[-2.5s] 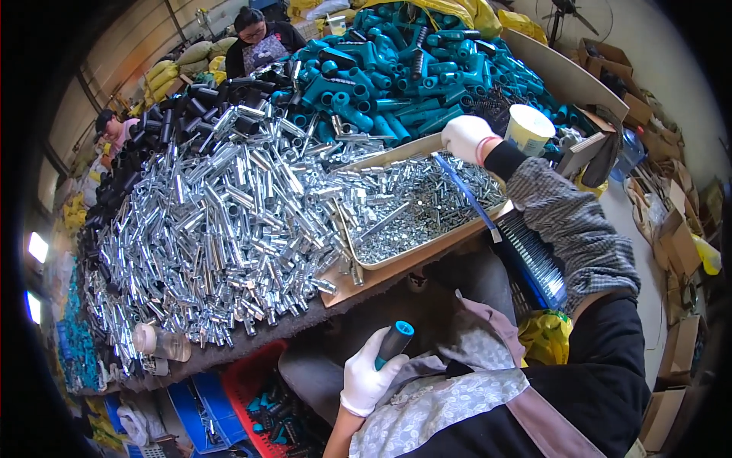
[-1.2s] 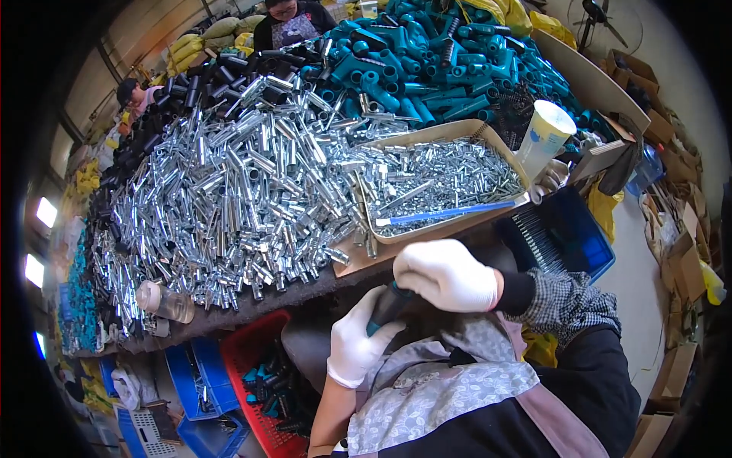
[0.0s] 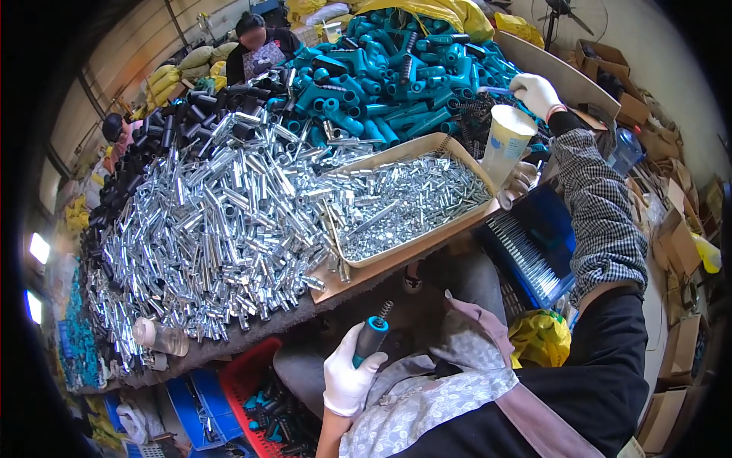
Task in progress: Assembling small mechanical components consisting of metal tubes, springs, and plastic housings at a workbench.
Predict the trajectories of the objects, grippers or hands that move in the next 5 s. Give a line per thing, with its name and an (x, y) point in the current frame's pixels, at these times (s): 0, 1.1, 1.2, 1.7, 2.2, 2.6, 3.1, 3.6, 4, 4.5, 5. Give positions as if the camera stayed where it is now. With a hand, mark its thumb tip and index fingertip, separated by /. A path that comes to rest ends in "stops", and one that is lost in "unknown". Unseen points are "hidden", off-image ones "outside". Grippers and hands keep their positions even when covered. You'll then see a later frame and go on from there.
black and teal barrel: (369, 341) (365, 331) (355, 330) (350, 329) (358, 353) (357, 367) (367, 374) (373, 384) (362, 362) (355, 351) (374, 378)
teal pistol-grip handle: hidden hidden hidden (370, 171) (414, 368) (431, 328) (412, 344) (405, 337) (419, 344) (374, 307) (414, 345)
dark coil spring: (385, 310) (381, 302) (370, 300) (363, 297) (371, 320) (373, 338) hidden hidden hidden hidden hidden
left hand: (388, 353)/(364, 326) (382, 344)/(357, 316) (372, 341)/(347, 315) (368, 341)/(343, 316) (377, 368)/(350, 340) (372, 380)/(345, 354) (373, 389)/(356, 357) (373, 401)/(381, 380) (360, 379)/(349, 349) (372, 360)/(355, 350) (378, 377)/(370, 364)
right hand: (514, 93)/(512, 89) (341, 108)/(348, 98) (325, 111)/(334, 94) (396, 157)/(385, 137) (421, 390)/(405, 344) (429, 324)/(412, 314) (421, 355)/(392, 338) (421, 359)/(395, 363) (394, 324)/(379, 328) (400, 316)/(373, 289) (392, 286)/(374, 285)

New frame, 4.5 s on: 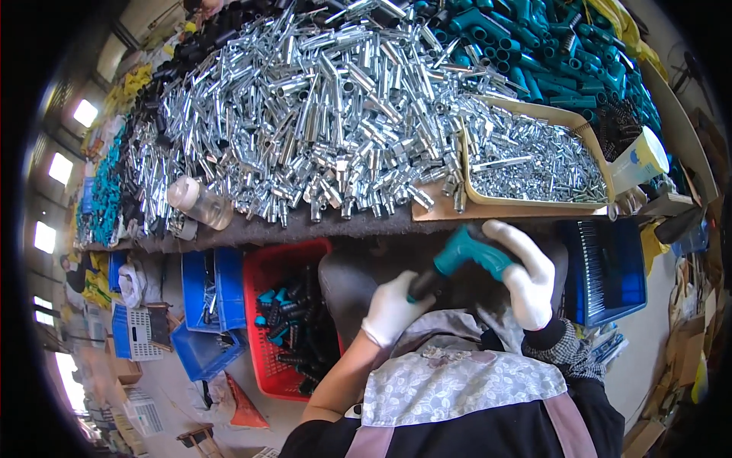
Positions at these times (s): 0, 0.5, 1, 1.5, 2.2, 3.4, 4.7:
black and teal barrel: (421, 286) (428, 322) (439, 312) (432, 315) (489, 303) (490, 303) (503, 291)
teal pistol-grip handle: (471, 250) (494, 306) (481, 303) (481, 320) (507, 340) (531, 291) (559, 279)
left hand: (434, 303)/(421, 285) (432, 322)/(431, 306) (439, 322)/(437, 306) (412, 312)/(415, 302) (416, 203)/(426, 193) (423, 296)/(422, 276) (418, 280)/(421, 283)
right hand: (505, 272)/(492, 233) (517, 239)/(493, 228) (496, 291)/(481, 277) (462, 290)/(465, 299) (478, 286)/(453, 266) (457, 307)/(448, 288) (452, 307)/(453, 286)

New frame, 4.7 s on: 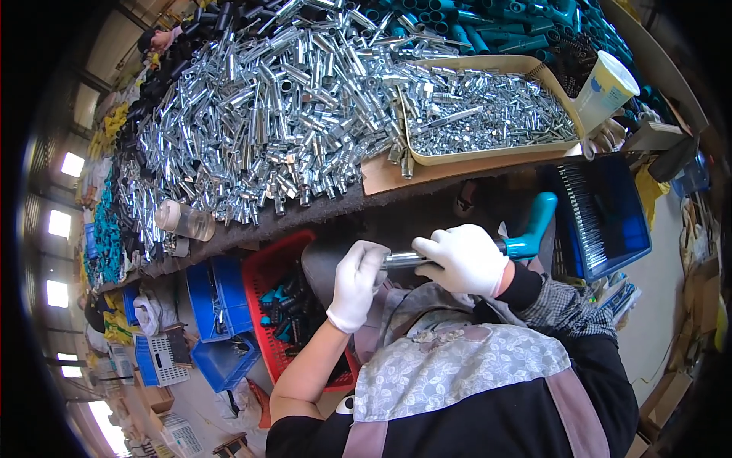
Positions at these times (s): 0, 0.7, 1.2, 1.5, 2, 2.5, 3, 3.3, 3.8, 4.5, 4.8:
black and teal barrel: (475, 252) (471, 261) (472, 265) (471, 261) (473, 262) (464, 263) (460, 247) (412, 267) (433, 288) (438, 268) (408, 268)
teal pistol-grip handle: (534, 231) (520, 239) (523, 238) (525, 236) (518, 233) (487, 278) (400, 291) (364, 295) (421, 288) (430, 272) (395, 276)
chrome nozzle tip: (384, 261) (394, 262) (389, 264) (388, 262) (397, 266) (400, 222) (408, 208) (477, 223) hidden hidden hidden
left hand: (381, 253)/(386, 256) (389, 275)/(398, 254) (390, 271)/(392, 254) (397, 274)/(392, 252) (399, 283)/(402, 261) (397, 292)/(361, 215) (394, 272)/(371, 202) (385, 303)/(377, 263) (422, 301)/(417, 279) (437, 281)/(428, 267) (435, 270)/(431, 268)
right hand: (423, 276)/(421, 254) (430, 273)/(423, 252) (432, 275)/(426, 252) (434, 274)/(428, 250) (433, 280)/(426, 254) (442, 265)/(422, 257) (457, 241)/(425, 246) (488, 195)/(477, 205) (421, 277)/(425, 279) (417, 247)/(415, 250) (408, 244)/(405, 236)

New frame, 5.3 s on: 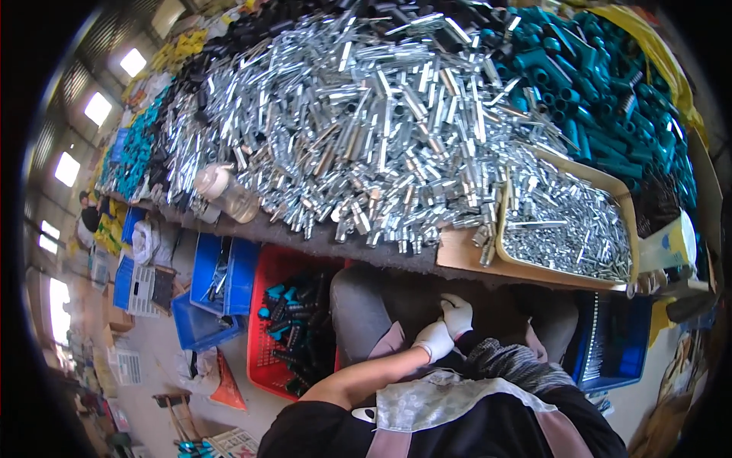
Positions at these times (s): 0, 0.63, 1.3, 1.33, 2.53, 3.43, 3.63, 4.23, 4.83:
black and teal barrel: (373, 305) (277, 264) hidden hidden hidden hidden hidden hidden hidden
teal pistol-grip handle: (348, 314) (245, 279) (277, 296) (281, 292) hidden hidden hidden hidden hidden
slotted metal tube: hidden hidden hidden hidden hidden (462, 252) (454, 250) (428, 262) (464, 336)
chrome metal tube: hidden hidden hidden hidden hidden hidden hidden (507, 193) (476, 332)
left hand: (455, 334)/(453, 332) (252, 299)/(245, 275) (281, 300)/(280, 291) (283, 297)/(281, 288) (468, 163)/(444, 130) (446, 232)/(461, 232) (430, 229)/(447, 229) (389, 260)/(406, 239) (480, 364)/(477, 308)
right hand: (441, 301)/(439, 295) (481, 313)/(471, 313) (459, 331)/(449, 327) (462, 331)/(452, 326) (516, 112)/(517, 108) (508, 111)/(517, 112) (516, 110)/(521, 108) (526, 212)/(522, 193) (482, 333)/(465, 338)

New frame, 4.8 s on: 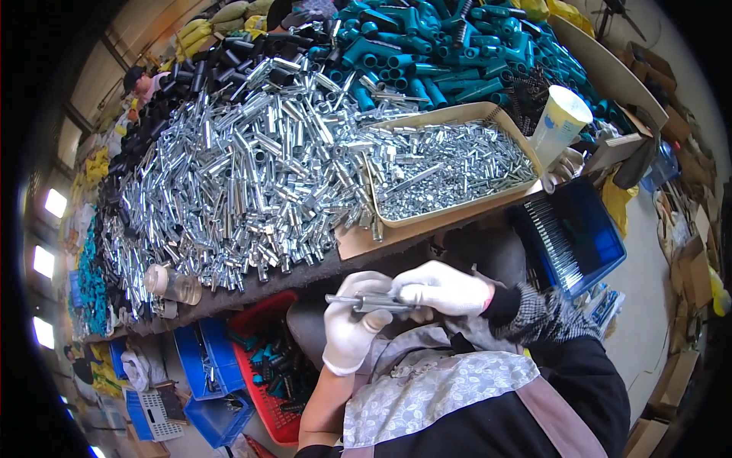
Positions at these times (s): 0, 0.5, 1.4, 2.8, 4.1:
slotted metal tube: (377, 305) (357, 300) (429, 310) (447, 308) (370, 297)
chrome metal tube: (398, 298) (403, 122) hidden hidden hidden
left hand: (399, 321)/(383, 278) (345, 305)/(340, 283) (429, 325)/(428, 299) (445, 318)/(440, 301) (380, 314)/(361, 287)
right hand: (401, 296)/(394, 308) (423, 126)/(434, 119) (445, 315)/(430, 285) (525, 206)/(521, 201) (407, 316)/(398, 302)

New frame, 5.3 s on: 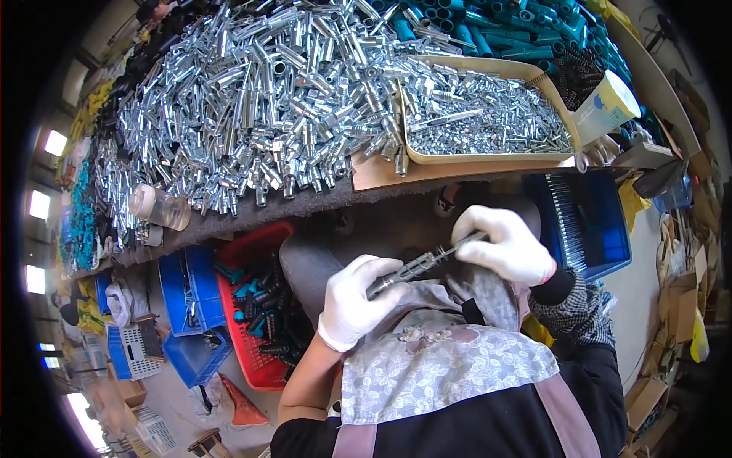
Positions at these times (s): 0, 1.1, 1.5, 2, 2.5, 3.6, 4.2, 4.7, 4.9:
slotted metal tube: (403, 275) (382, 253) (372, 255) (377, 273) (396, 290) hidden (446, 262) hidden hidden
teal plastic sleeve: hidden hidden hidden (461, 238) (439, 279) (428, 287) (443, 264) (422, 271) (418, 275)
left hand: (402, 286)/(397, 265) (381, 266)/(377, 253) (372, 266)/(366, 250) (375, 285)/(371, 269) (408, 302)/(404, 271) (437, 299)/(440, 264) (426, 288)/(430, 253) (423, 286)/(422, 255) (425, 288)/(421, 264)
right hand: (461, 253)/(462, 244) (417, 30)/(419, 29) (404, 29)/(408, 25) (480, 236)/(473, 219) (451, 281)/(440, 270) (442, 282)/(432, 266) (505, 136)/(504, 135) (446, 266)/(442, 260) (443, 275)/(440, 263)

